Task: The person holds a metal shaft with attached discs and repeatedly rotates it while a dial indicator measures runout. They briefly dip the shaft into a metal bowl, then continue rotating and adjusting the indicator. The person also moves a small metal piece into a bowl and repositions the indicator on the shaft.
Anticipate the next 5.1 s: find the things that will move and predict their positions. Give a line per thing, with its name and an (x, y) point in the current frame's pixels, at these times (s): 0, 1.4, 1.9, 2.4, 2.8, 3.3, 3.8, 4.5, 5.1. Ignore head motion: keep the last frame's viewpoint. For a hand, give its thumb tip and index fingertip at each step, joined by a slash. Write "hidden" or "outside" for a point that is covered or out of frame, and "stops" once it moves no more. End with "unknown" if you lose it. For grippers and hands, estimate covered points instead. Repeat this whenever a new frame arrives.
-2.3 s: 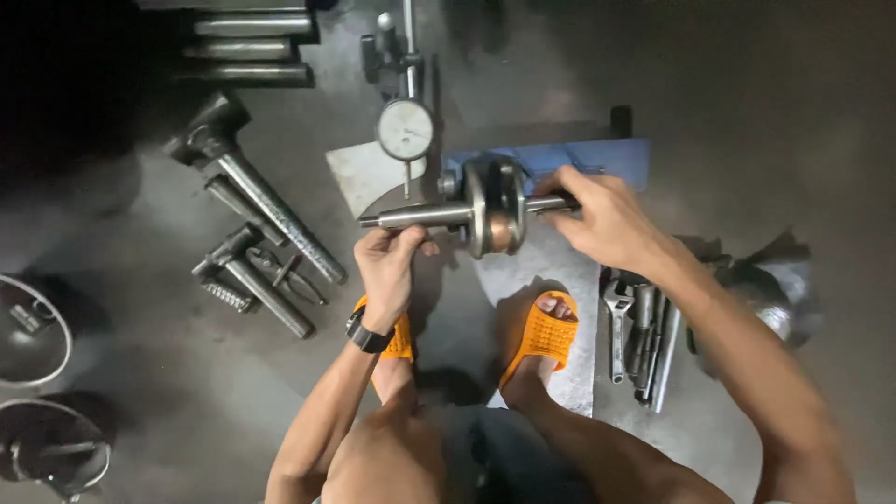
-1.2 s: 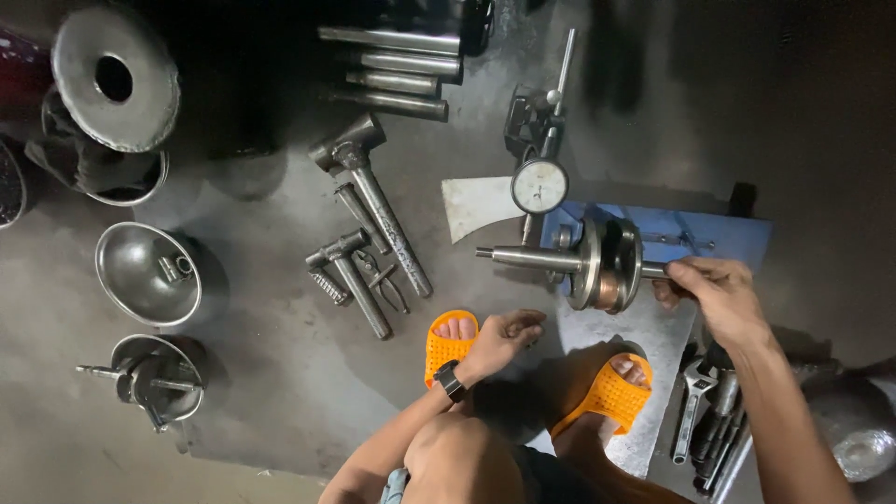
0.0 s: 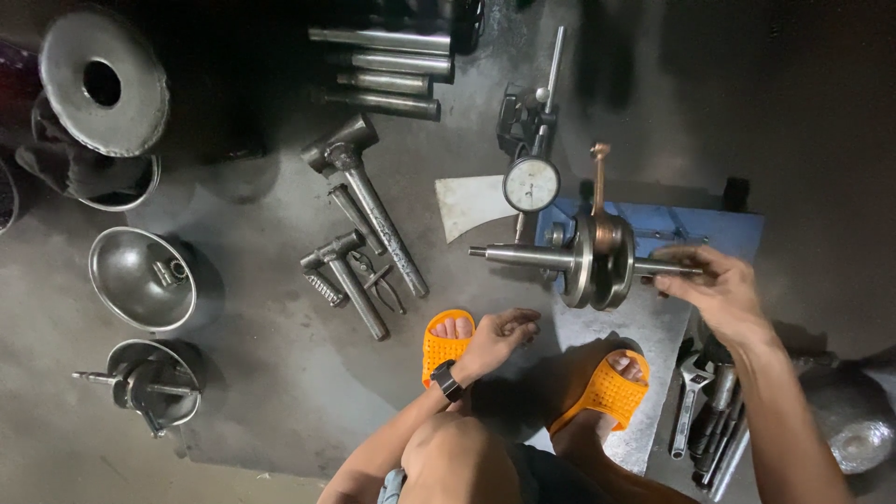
crankshaft with copper-colored connecting rod: (599, 262) (598, 263) (598, 262) (597, 262) (598, 262) (595, 262) (600, 270) (645, 381) (883, 430)
left hand: (533, 328)/(541, 315) (532, 327)/(540, 315) (532, 327)/(540, 315) (531, 327)/(540, 316) (532, 327)/(540, 316) (531, 316)/(538, 305) (519, 278)/(516, 269) (561, 314)/(604, 301) outside
right hand: (659, 286)/(661, 257) (672, 269)/(651, 255) (662, 277)/(660, 265) (655, 290)/(660, 255) (674, 272)/(657, 254) (660, 279)/(657, 266) (649, 284)/(660, 268) (718, 502)/(757, 428) (850, 471)/outside

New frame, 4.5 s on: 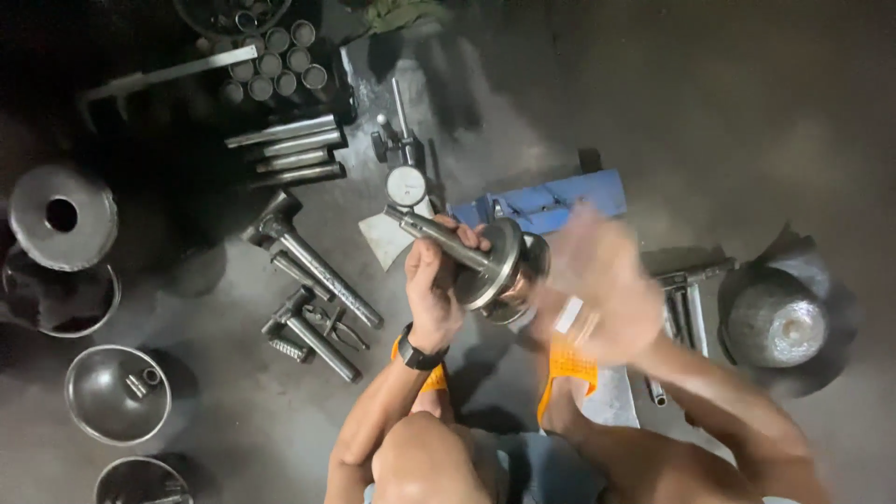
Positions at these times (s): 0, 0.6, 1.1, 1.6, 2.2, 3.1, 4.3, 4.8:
crankshaft with copper-colored connecting rod: (501, 272) (694, 258) outside (864, 311) (577, 244) (479, 233) (491, 237) (491, 236)
left hand: (419, 240)/(454, 227) (712, 229)/(707, 184) unknown
right hand: (537, 308)/(541, 249) (686, 296)/(741, 236) outside (816, 308)/outside (636, 290)/(635, 223) (522, 234)/(513, 214) (535, 217)/(535, 227) (541, 232)/(537, 215)

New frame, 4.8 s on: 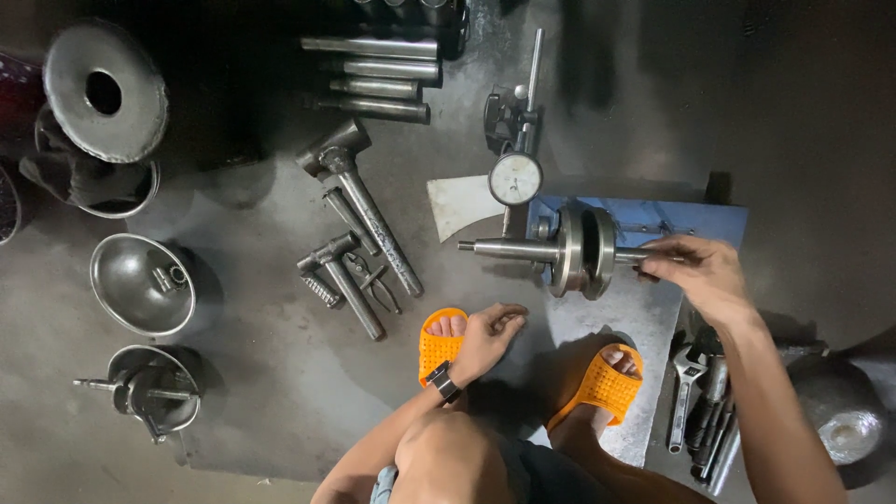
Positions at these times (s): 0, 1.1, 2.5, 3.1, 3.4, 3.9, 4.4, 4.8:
right hand: (646, 271)/(648, 249) (639, 275)/(642, 246) (645, 266)/(645, 251) (658, 256)/(642, 242) (650, 264)/(646, 254) stops

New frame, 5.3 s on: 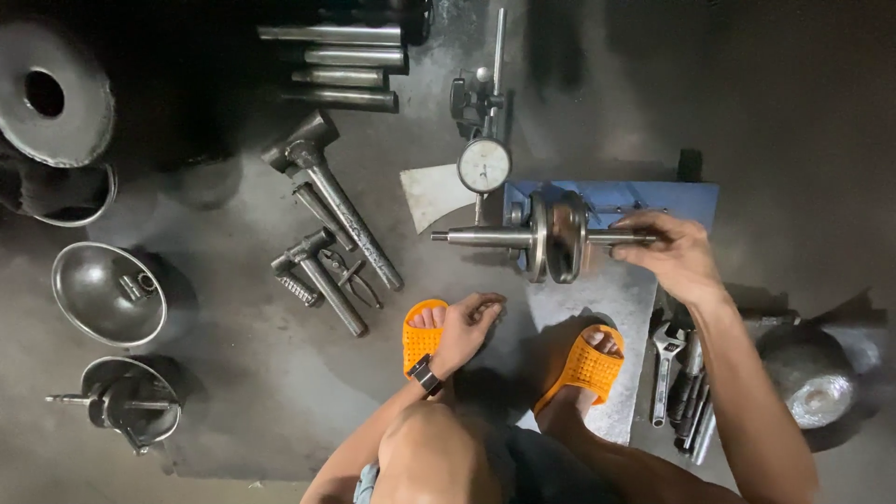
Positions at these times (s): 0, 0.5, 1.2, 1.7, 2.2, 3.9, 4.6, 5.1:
crankshaft with copper-colored connecting rod: (557, 237) (557, 238) (558, 238) (559, 239) (559, 239) (218, 338) (51, 325) (44, 326)
left hand: (502, 304)/(507, 297) (502, 305)/(506, 298) (501, 306)/(506, 299) (447, 297)/(451, 288) (418, 351)/(422, 338) (67, 370)/(97, 356) (279, 495)/(287, 479) outside/(85, 498)
right hand: (612, 257)/(621, 227) (614, 247)/(618, 233) (612, 265)/(624, 212) (786, 178)/(774, 175) (629, 147)/(635, 111) (77, 307)/(145, 328) outside outside

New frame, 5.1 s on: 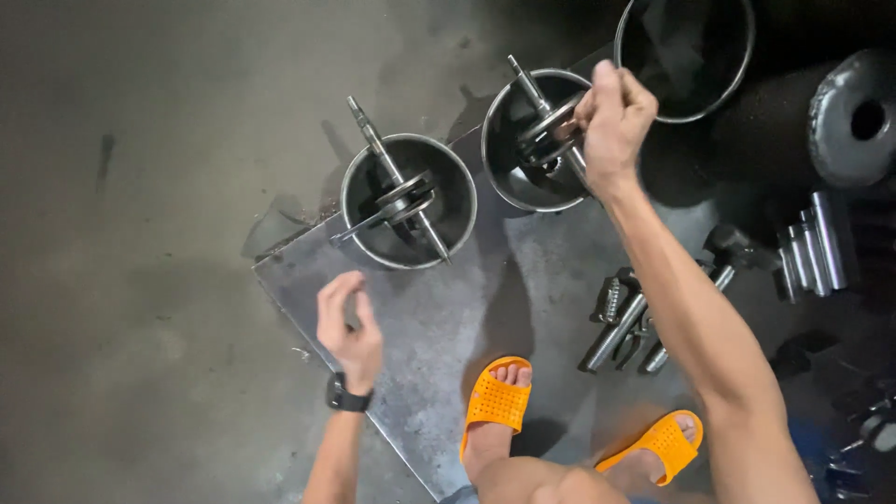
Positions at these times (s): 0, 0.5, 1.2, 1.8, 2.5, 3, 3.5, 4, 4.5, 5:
crankshaft with copper-colored connecting rod: (553, 130) (586, 99) (552, 122) (542, 133) stops
crankshaft with steel connecting rod: (406, 197) (406, 197) (406, 197) (408, 197) (722, 360) outside outside outside outside (852, 502)
left hand: (354, 294)/(361, 280) (563, 175)/(547, 144) (362, 307)/(365, 291) (355, 246)/(339, 231) (814, 451)/(772, 434) outside outside (847, 498)/(837, 492) (817, 469)/(802, 464) (745, 472)/(736, 459)
right hand: (603, 64)/(591, 110) (667, 14)/(648, 62) (487, 147)/(502, 147) (478, 196)/(454, 162) (643, 379)/(648, 359) outside outside outside outside outside

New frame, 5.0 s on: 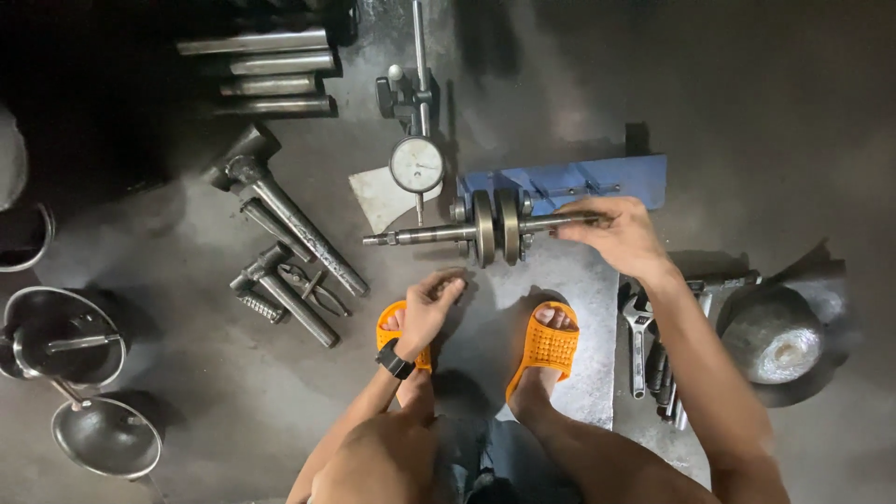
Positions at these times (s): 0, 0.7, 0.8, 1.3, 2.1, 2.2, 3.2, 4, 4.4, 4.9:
left hand: (464, 279)/(462, 270) (456, 295)/(460, 290) (451, 296)/(456, 290) (441, 298)/(448, 292) (436, 270)/(432, 254) (437, 257)/(432, 235) (444, 233)/(447, 235) (444, 235)/(449, 223) (435, 229)/(445, 226) (434, 229)/(446, 230)
right hand: (558, 230)/(562, 215) (554, 205)/(547, 192) (548, 202)/(545, 194) (593, 184)/(622, 187) (582, 174)/(580, 159) (571, 201)/(548, 164) (533, 229)/(514, 171) (532, 203)/(553, 194) (525, 220)/(517, 179) (514, 223)/(506, 182)

